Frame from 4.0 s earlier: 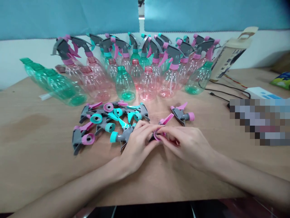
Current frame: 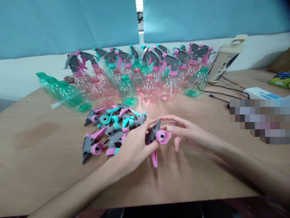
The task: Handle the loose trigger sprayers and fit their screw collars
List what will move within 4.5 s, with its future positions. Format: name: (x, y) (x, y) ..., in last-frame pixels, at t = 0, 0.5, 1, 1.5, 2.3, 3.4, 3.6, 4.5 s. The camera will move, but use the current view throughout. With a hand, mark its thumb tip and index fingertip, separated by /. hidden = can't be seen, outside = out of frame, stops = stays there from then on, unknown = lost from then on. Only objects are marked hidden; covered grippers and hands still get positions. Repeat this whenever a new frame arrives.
grey trigger sprayer with pink collar: (156, 136) (153, 140) (156, 143) (171, 147) (151, 133) (161, 140) (160, 139) (162, 141)
left hand: (158, 142)/(162, 123) (166, 144)/(160, 132) (162, 143)/(160, 136) (170, 153)/(174, 135) (156, 136)/(154, 129) (161, 143)/(164, 132) (161, 142)/(163, 132) (161, 144)/(166, 139)
right hand: (166, 129)/(158, 119) (161, 135)/(155, 134) (167, 163)/(147, 139) (172, 141)/(168, 150) (162, 143)/(155, 138) (163, 152)/(159, 141) (162, 150)/(160, 141) (162, 152)/(172, 150)

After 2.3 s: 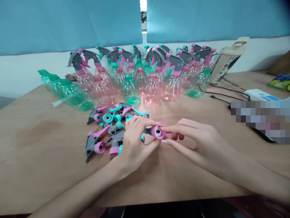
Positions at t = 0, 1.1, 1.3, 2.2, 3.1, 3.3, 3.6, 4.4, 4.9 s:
grey trigger sprayer with pink collar: (155, 131) (164, 139) (163, 138) (165, 140) (166, 138) stops
left hand: (161, 134)/(159, 128) (166, 141)/(169, 131) (166, 141)/(168, 131) (166, 142)/(171, 138) (167, 143)/(169, 133) (169, 142)/(169, 133) (169, 143)/(171, 134) (167, 143)/(166, 140) (168, 144)/(168, 132)
right hand: (168, 142)/(160, 136) (168, 150)/(164, 140) (168, 149)/(165, 140) (167, 151)/(176, 149) (174, 114)/(176, 110) (174, 114)/(169, 115) (175, 112)/(169, 115) (171, 132)/(153, 127) (168, 131)/(154, 115)

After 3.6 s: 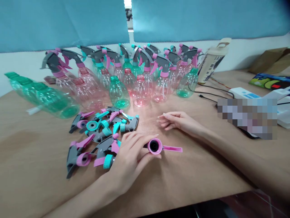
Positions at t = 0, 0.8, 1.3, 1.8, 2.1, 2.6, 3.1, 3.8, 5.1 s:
grey trigger sprayer with pink collar: (154, 146) (151, 145) (152, 145) (152, 145) (152, 145) (152, 145) (152, 146) (152, 147) (149, 150)
left hand: (157, 151)/(159, 141) (156, 151)/(155, 148) (157, 152)/(157, 138) (156, 152)/(157, 139) (158, 151)/(157, 138) (157, 152)/(157, 138) (156, 152)/(156, 140) (156, 152)/(158, 139) (155, 153)/(156, 141)
right hand: (164, 115)/(159, 119) (157, 142)/(138, 138) (155, 140)/(140, 123) (155, 140)/(154, 138) (158, 138)/(158, 137) (160, 144)/(158, 146) (157, 147)/(160, 148) (158, 146)/(157, 155) (159, 165)/(154, 158)

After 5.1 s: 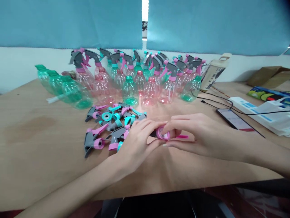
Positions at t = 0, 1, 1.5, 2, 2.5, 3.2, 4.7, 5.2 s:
grey trigger sprayer with pink collar: (161, 133) (113, 135) (126, 133) (119, 134) stops
grey trigger sprayer with pink collar: (93, 142) (100, 145) (103, 146) (102, 147) (98, 146) (151, 146) (159, 135) (159, 134)
grey trigger sprayer with teal collar: (122, 145) (127, 146) (146, 136) (146, 137) (145, 135) hidden hidden hidden
grey trigger sprayer with pink collar: (93, 113) (102, 112) (106, 112) (109, 113) stops
grey trigger sprayer with teal collar: (141, 116) (138, 118) (147, 116) (148, 115) stops
grey trigger sprayer with teal collar: (106, 116) (103, 119) (121, 117) (124, 119) stops
right hand: (169, 143)/(165, 139) (121, 163)/(119, 122) (146, 147)/(139, 125) (138, 159)/(134, 129) (139, 155)/(134, 131) (162, 133)/(159, 125) (164, 147)/(165, 132) (166, 143)/(166, 131)

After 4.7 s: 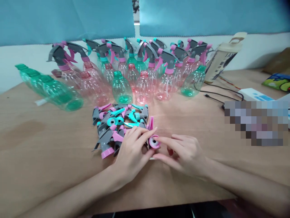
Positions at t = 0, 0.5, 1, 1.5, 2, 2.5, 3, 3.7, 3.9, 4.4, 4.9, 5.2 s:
left hand: (157, 145)/(159, 132) (155, 142)/(160, 133) (152, 140)/(156, 128) (152, 141)/(156, 133) (153, 141)/(157, 132) (156, 146)/(160, 133) (157, 147)/(162, 135) (159, 144)/(159, 139) (157, 142)/(158, 135) (155, 143)/(156, 140) (156, 146)/(158, 139) (158, 145)/(159, 138)
right hand: (156, 156)/(158, 139) (158, 153)/(158, 139) (158, 152)/(154, 136) (154, 169)/(155, 138) (153, 168)/(155, 136) (158, 155)/(155, 142) (158, 155)/(156, 146) (156, 151)/(158, 150) (155, 149)/(158, 147) (151, 154)/(157, 148) (156, 155)/(161, 146) (159, 145)/(163, 144)

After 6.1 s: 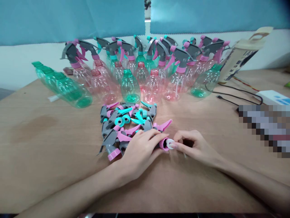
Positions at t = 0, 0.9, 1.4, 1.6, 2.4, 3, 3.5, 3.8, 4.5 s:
left hand: (165, 148)/(168, 138) (166, 149)/(169, 140) (170, 151)/(172, 140) (170, 152)/(174, 141) (169, 150)/(172, 145) (169, 152)/(173, 145) (167, 149)/(172, 140) (167, 151)/(171, 140) (168, 151)/(171, 142)
right hand: (171, 146)/(175, 151) (168, 147)/(175, 147) (168, 148)/(174, 144) (168, 151)/(173, 146) (166, 149)/(171, 148) (168, 151)/(174, 152) (178, 150)/(179, 148) (173, 152)/(171, 149) (173, 152)/(171, 148)

